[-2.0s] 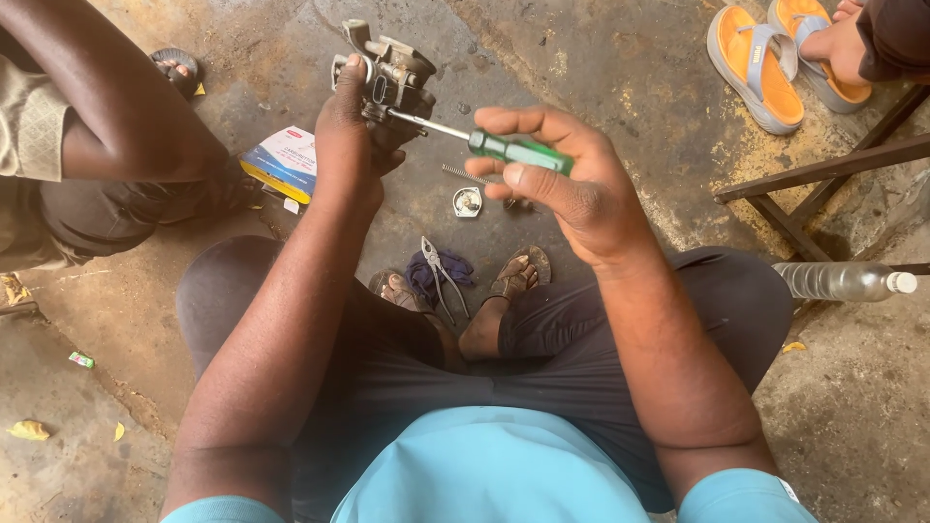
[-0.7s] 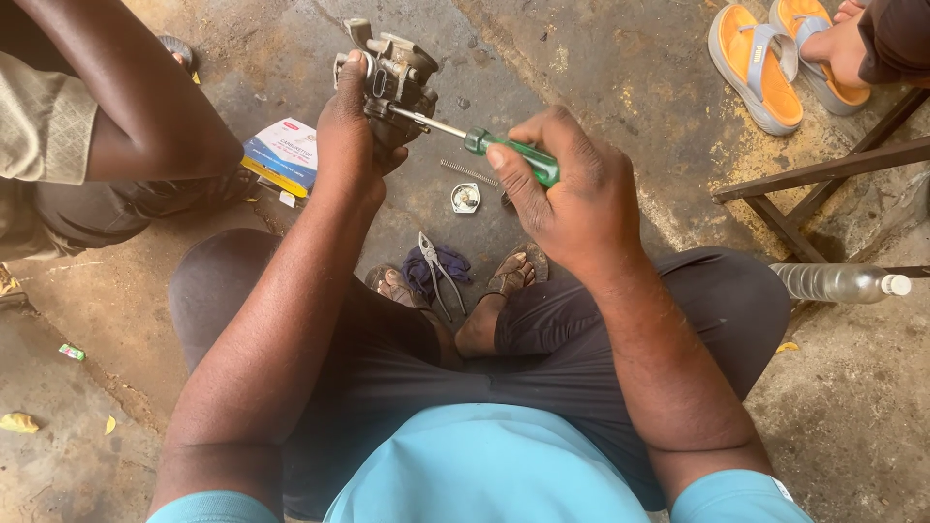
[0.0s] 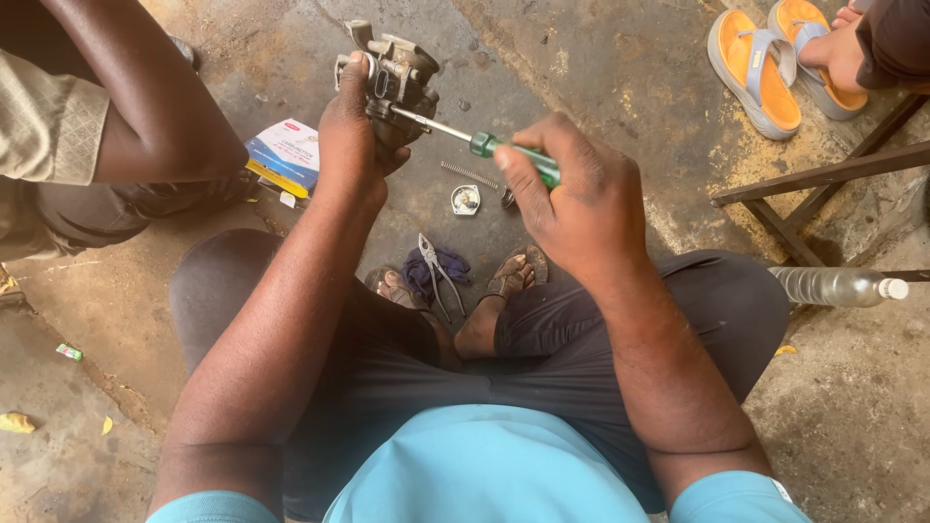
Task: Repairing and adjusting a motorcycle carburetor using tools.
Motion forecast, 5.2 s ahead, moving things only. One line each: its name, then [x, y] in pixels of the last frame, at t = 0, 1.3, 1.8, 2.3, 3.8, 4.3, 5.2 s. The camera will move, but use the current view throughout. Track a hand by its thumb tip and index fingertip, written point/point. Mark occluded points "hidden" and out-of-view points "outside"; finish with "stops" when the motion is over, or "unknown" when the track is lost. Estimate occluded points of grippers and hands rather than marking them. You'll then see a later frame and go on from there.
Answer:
metal carburetor: [392, 84] [394, 85] [396, 88] [404, 93] [397, 92] [412, 111] [413, 111]
green-handled screwdriver: [482, 144] [482, 139] [483, 141] [482, 141] [492, 138] [513, 153] [509, 152]
left hand: [354, 59]/[390, 85] [356, 61]/[389, 85] [360, 63]/[392, 87] [364, 67]/[405, 104] [361, 71]/[400, 82] [378, 88]/[412, 89] [375, 86]/[407, 95]
right hand: [496, 158]/[517, 151] [505, 155]/[527, 138] [504, 152]/[541, 121] [489, 165]/[542, 112] [506, 157]/[549, 104] [526, 169]/[558, 126] [522, 168]/[550, 142]

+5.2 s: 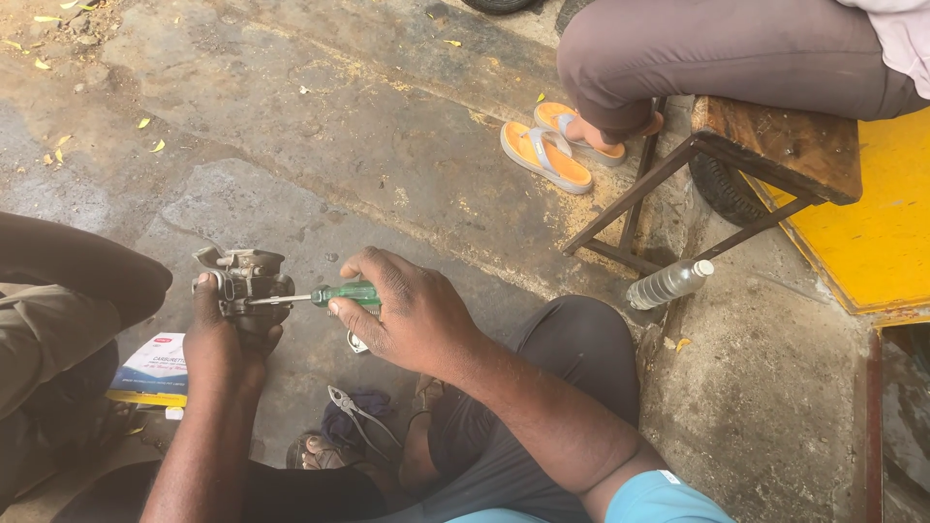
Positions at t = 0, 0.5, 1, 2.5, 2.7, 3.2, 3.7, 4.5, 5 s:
metal carburetor: [248, 286] [251, 286] [224, 299] [299, 299] [301, 302] [307, 304] [315, 301] [327, 297] [314, 297]
green-handled screwdriver: [320, 296] [322, 295] hidden [409, 289] [406, 287] [402, 288] [413, 281] [417, 281] [404, 281]
left hand: [202, 281]/[239, 276] [203, 281]/[244, 275] [180, 287]/[228, 272] [266, 294]/[300, 302] [273, 295]/[306, 306] [281, 298]/[314, 311] [297, 301]/[322, 306] [317, 313]/[326, 316] [291, 294]/[320, 308]
right hand: [336, 304]/[351, 276] [330, 302]/[354, 287] [311, 417]/[320, 396] [314, 332]/[301, 329] [314, 336]/[298, 331] [311, 343]/[306, 330] [325, 332]/[324, 327] [328, 330]/[332, 321] [323, 329]/[312, 325]

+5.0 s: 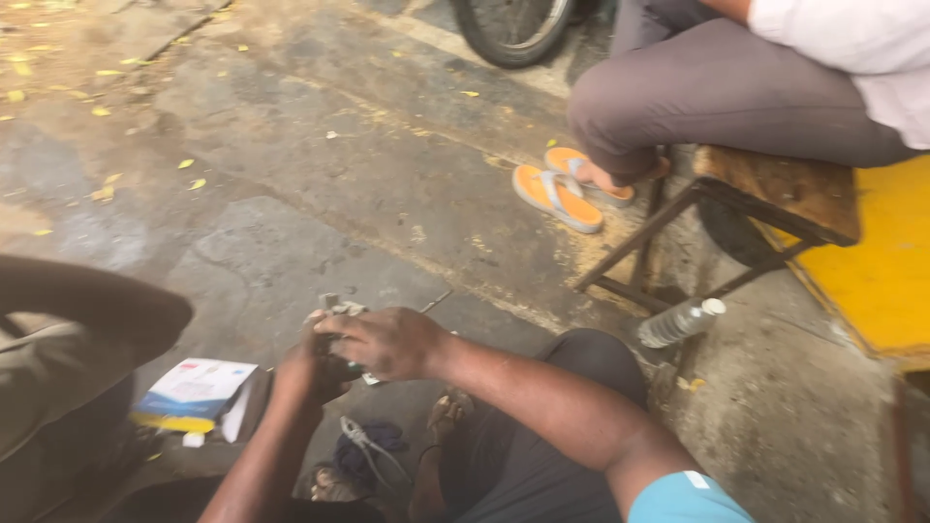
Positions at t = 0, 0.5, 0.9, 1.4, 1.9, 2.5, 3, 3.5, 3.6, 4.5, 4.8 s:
green-handled screwdriver: [426, 308] [429, 308] [391, 337] [391, 335] [392, 332] [393, 334] [422, 316] [421, 314] [430, 311] [431, 301] [424, 307]
left hand: [315, 318]/[341, 333] [323, 303]/[351, 322] [315, 300]/[348, 326] [311, 300]/[345, 318] [316, 300]/[348, 321] [308, 300]/[342, 319] [315, 300]/[345, 319] stops

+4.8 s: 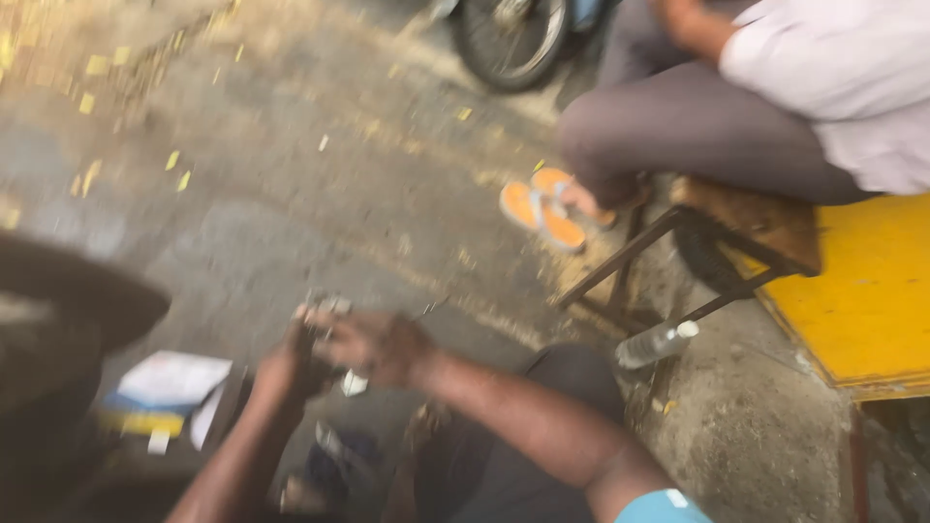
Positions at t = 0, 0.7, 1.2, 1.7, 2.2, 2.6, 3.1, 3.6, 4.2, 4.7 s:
metal carburetor: [324, 320] [326, 326] [327, 328] [336, 325] [330, 329] [317, 335] [299, 332] [289, 317] [266, 315] [248, 323]
green-handled screwdriver: [415, 316] [396, 335] [363, 348] [359, 350] [354, 353] [356, 351] [346, 347] [346, 329] [339, 322] [327, 324]
left hand: [302, 313]/[325, 332] [286, 309]/[322, 321] [290, 307]/[327, 326] [298, 308]/[330, 329] [295, 308]/[334, 328] [282, 319]/[308, 323] [264, 319]/[307, 323] [249, 310]/[283, 319] [234, 308]/[261, 312] [214, 319]/[253, 312]
right hand: [340, 355]/[317, 348] [413, 338]/[420, 309] [373, 360]/[391, 337] [367, 362]/[387, 342] [361, 373]/[382, 349] [355, 385]/[364, 361] [360, 375]/[365, 353] [368, 338]/[374, 310] [364, 333]/[380, 301] [350, 331]/[372, 302]

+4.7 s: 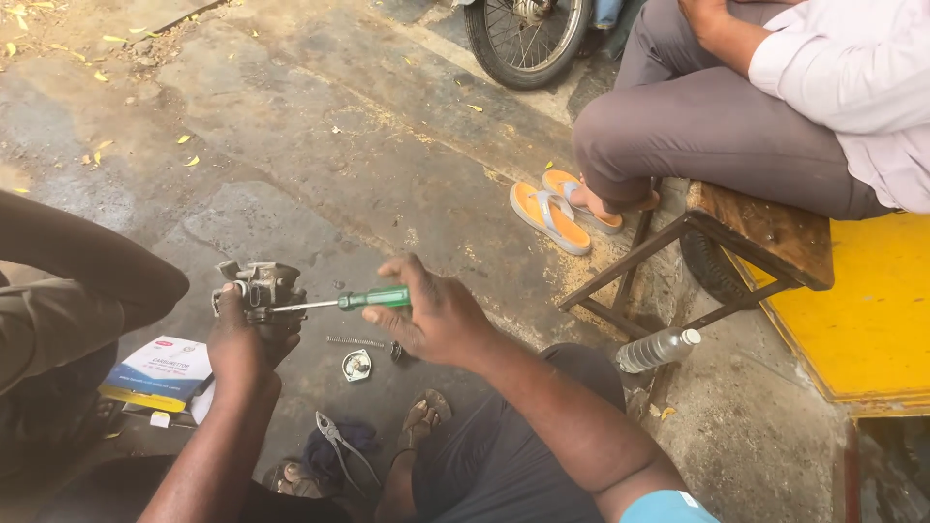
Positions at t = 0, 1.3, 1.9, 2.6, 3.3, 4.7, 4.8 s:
metal carburetor: [262, 296] [245, 293] [259, 274] [259, 269] [253, 293] stops
green-handled screwdriver: [347, 301] [343, 296] [359, 286] [358, 284] [349, 301] stops
left hand: [230, 289]/[267, 286] [221, 282]/[244, 282] [231, 268]/[257, 274] [229, 263]/[250, 274] [223, 282]/[242, 281] stops
right hand: [370, 309]/[392, 282] [372, 304]/[394, 287] [386, 287]/[406, 276] [384, 291]/[404, 267] [377, 313]/[390, 283] [372, 320]/[395, 303] [372, 324]/[385, 290]

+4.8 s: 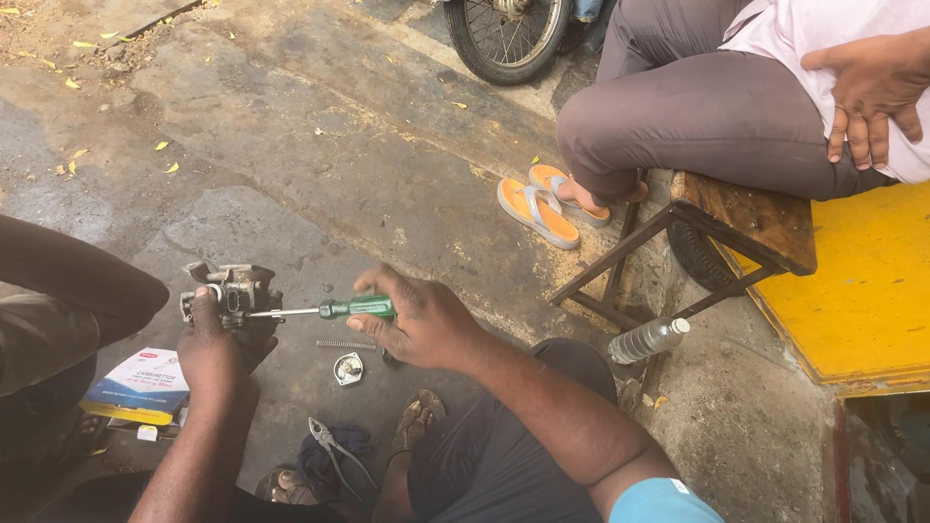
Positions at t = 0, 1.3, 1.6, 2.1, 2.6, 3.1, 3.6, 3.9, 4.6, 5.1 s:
green-handled screwdriver: [328, 309] [334, 308] [331, 312] [330, 309] [329, 311] [330, 309] [336, 299] [328, 295] [336, 291] [322, 296]
left hand: [201, 291]/[223, 293] [204, 293]/[234, 295] [202, 293]/[234, 295] [204, 295]/[225, 294] [203, 290]/[228, 292] [206, 290]/[230, 292] [214, 285]/[227, 283] [208, 278]/[237, 282] stops
right hand: [351, 323]/[364, 289] [359, 320]/[364, 297] [357, 329]/[360, 302] [354, 324]/[360, 302] [358, 326]/[365, 299] [353, 322]/[367, 295] [359, 307]/[377, 283] [354, 301]/[374, 280] [365, 295]/[384, 284] [352, 307]/[372, 277]

